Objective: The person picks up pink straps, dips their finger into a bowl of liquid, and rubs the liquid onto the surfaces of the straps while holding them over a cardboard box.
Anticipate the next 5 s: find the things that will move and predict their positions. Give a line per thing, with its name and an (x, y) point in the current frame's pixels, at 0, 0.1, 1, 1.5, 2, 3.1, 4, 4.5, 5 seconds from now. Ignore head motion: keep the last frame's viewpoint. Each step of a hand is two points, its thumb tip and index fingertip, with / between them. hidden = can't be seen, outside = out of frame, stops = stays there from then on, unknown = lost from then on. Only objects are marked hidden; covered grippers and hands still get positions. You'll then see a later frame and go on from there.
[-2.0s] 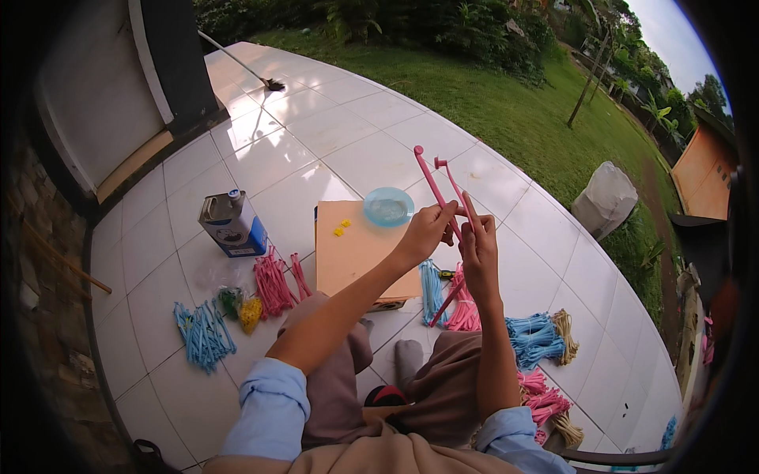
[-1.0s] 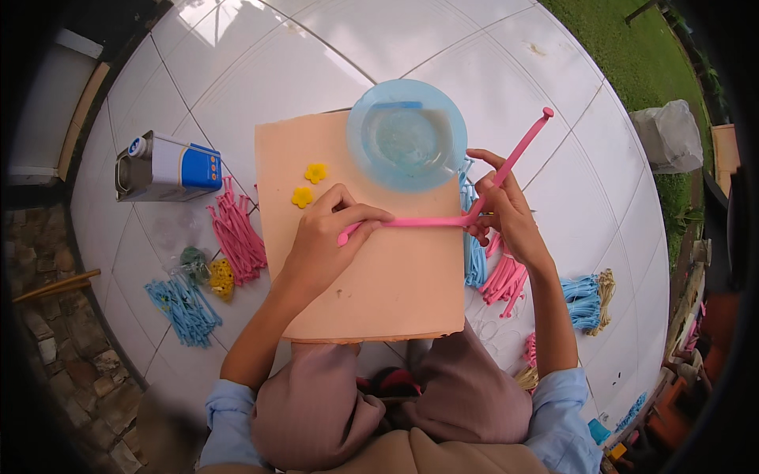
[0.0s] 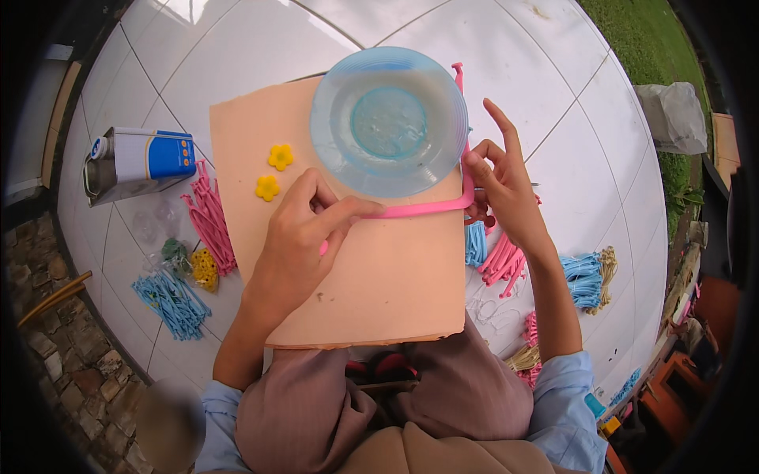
pair of pink straps: (465, 201) (463, 201) (455, 205) (446, 203) (444, 204) (458, 201) (541, 327) hidden (199, 233)
right hand: (466, 154)/(478, 113) (465, 155)/(486, 106) (468, 159)/(492, 109) (469, 178)/(449, 122) (467, 185)/(424, 138) (449, 191)/(432, 205) (558, 312)/(630, 235) unknown

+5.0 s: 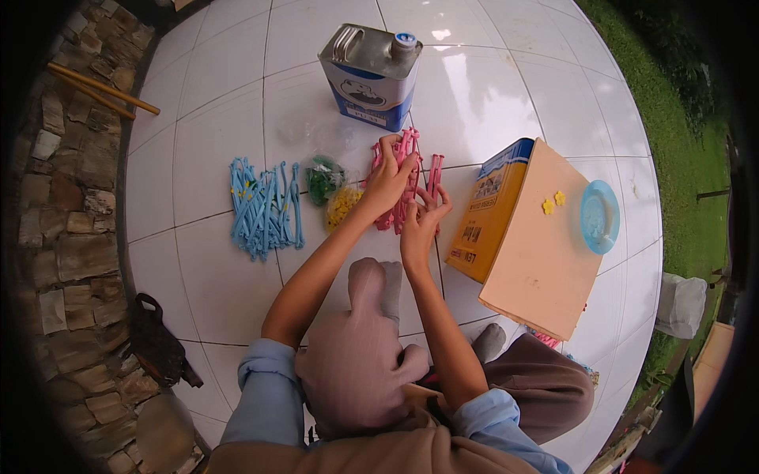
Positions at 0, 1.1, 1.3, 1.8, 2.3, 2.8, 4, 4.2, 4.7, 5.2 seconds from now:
pair of pink straps: hidden (564, 352) (564, 352) (580, 337) (644, 379) (656, 419) (638, 398) (629, 414) (615, 312) (606, 270)
left hand: (416, 155)/(402, 142) (591, 341)/(589, 329) (553, 338)/(558, 329) (566, 338)/(583, 328) (626, 375)/(626, 364) (631, 390)/(629, 378) (668, 360)/(677, 349) (667, 351)/(670, 340) (568, 270)/(572, 263) (550, 254)/(571, 251)
right hand: (412, 201)/(439, 183) (604, 344)/(609, 340) (557, 341)/(564, 340) (568, 343)/(581, 345) (637, 418)/(650, 424) (664, 414)/(677, 388) (627, 379)/(633, 361) (646, 379)/(644, 360) (629, 278)/(621, 273) (613, 242)/(603, 244)

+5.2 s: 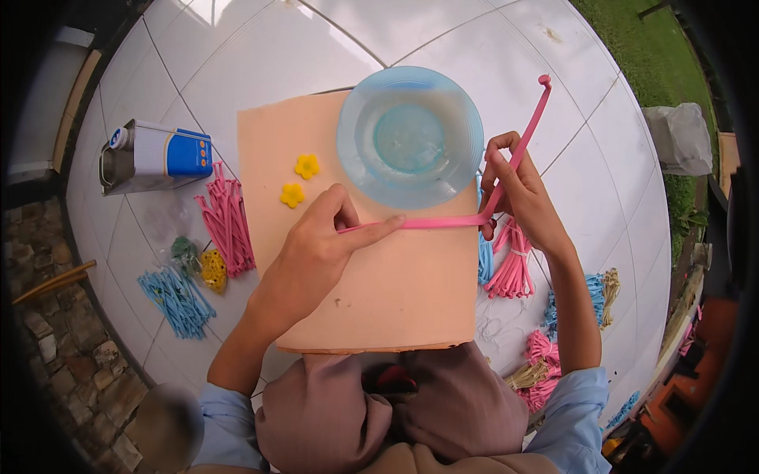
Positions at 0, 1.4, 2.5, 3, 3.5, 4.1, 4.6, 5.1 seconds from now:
pair of pink straps: (480, 219) (474, 216) (471, 214) (472, 216) (538, 342) hidden (636, 440) outside
left hand: (363, 243)/(397, 221) (359, 250)/(394, 220) (365, 257)/(395, 224) (357, 250)/(397, 222) (374, 276)/(411, 271) (620, 473)/(607, 470) (588, 401)/(541, 376) (635, 470)/(645, 386)
right hand: (494, 148)/(486, 156) (480, 189)/(506, 136) (475, 200)/(450, 217) (476, 199)/(499, 186) (555, 307)/(605, 250) (598, 454)/(688, 376) (625, 443)/(641, 385) (644, 419)/(657, 396)

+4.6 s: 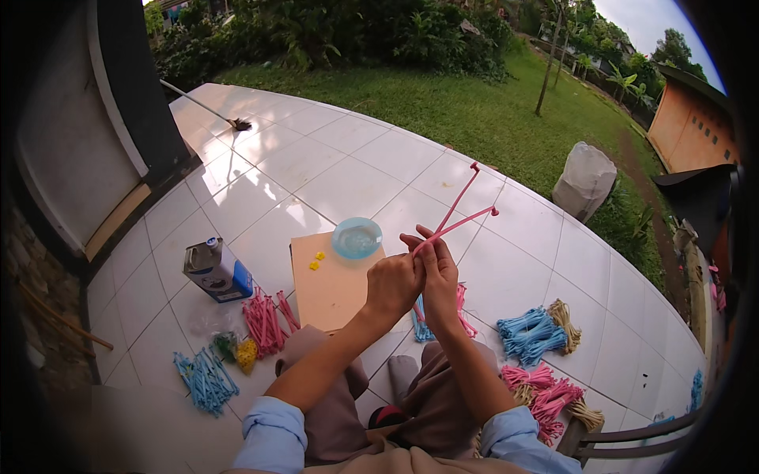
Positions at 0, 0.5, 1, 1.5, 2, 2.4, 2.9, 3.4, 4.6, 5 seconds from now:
pair of pink straps: (434, 237) (439, 262) (455, 250) (434, 260) (405, 268) (389, 262) (387, 261) (375, 267) (374, 266) (397, 271)
left hand: (420, 255)/(410, 271) (371, 208)/(393, 217) (375, 243)/(372, 204) (383, 242)/(391, 214) (367, 282)/(373, 271) (353, 281)/(361, 271) (351, 285)/(358, 272) (353, 286)/(360, 272) (354, 283)/(360, 272) (362, 285)/(367, 277)
right hand: (430, 241)/(418, 229) (453, 242)/(440, 230) (466, 227)/(453, 217) (414, 261)/(405, 249) (412, 284)/(390, 262) (396, 277)/(393, 257) (395, 282)/(394, 264) (397, 289)/(380, 271) (393, 287)/(382, 266) (404, 289)/(406, 265)

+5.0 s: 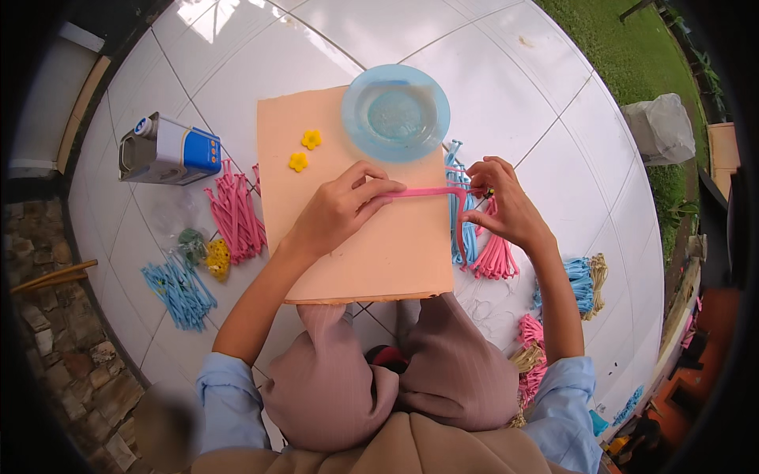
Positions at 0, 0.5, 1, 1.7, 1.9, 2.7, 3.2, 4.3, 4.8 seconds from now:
pair of pink straps: (457, 192) (598, 372) (87, 246) (233, 215) hidden hidden hidden hidden hidden
peach-colored board: (358, 199) (358, 199) (358, 199) (358, 199) (358, 199) (358, 199) (340, 205) (344, 178) (344, 178)
left hand: (385, 202)/(397, 188) (229, 334)/(263, 189) (98, 291)/(92, 188) (227, 236)/(226, 226) (208, 241)/(210, 227) (466, 260)/(469, 255) (322, 243)/(291, 225) (499, 232)/(507, 223) (470, 220)/(471, 203)

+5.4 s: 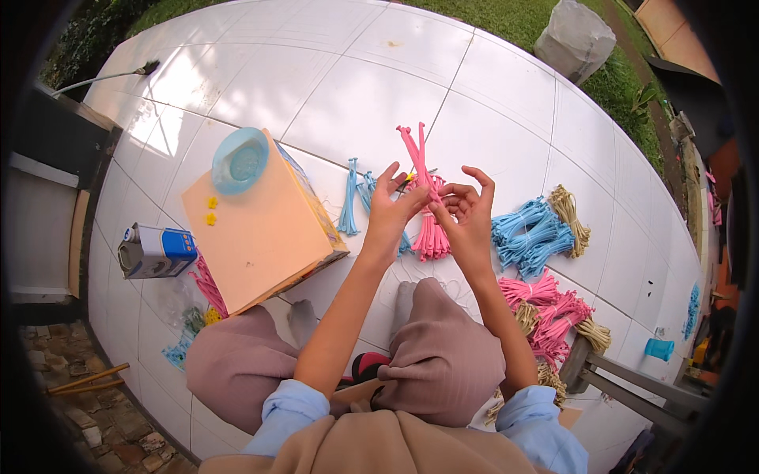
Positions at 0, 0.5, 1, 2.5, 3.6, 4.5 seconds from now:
small bunch of pink straps: (422, 172) (372, 176) (426, 224) (387, 205) hidden hidden
plastic bag of yellow flowers: (212, 315) (212, 315) (212, 315) (212, 315) (212, 315) (144, 324)
left hand: (420, 183)/(405, 168) (355, 183)/(370, 159) (396, 263)/(395, 249) (393, 177)/(365, 166) (204, 330)/(201, 329) (148, 316)/(144, 304)
right hand: (432, 201)/(464, 168) (443, 203)/(498, 155) (441, 198)/(418, 137) (382, 197)/(384, 188) (197, 306)/(199, 283) (125, 319)/(114, 282)

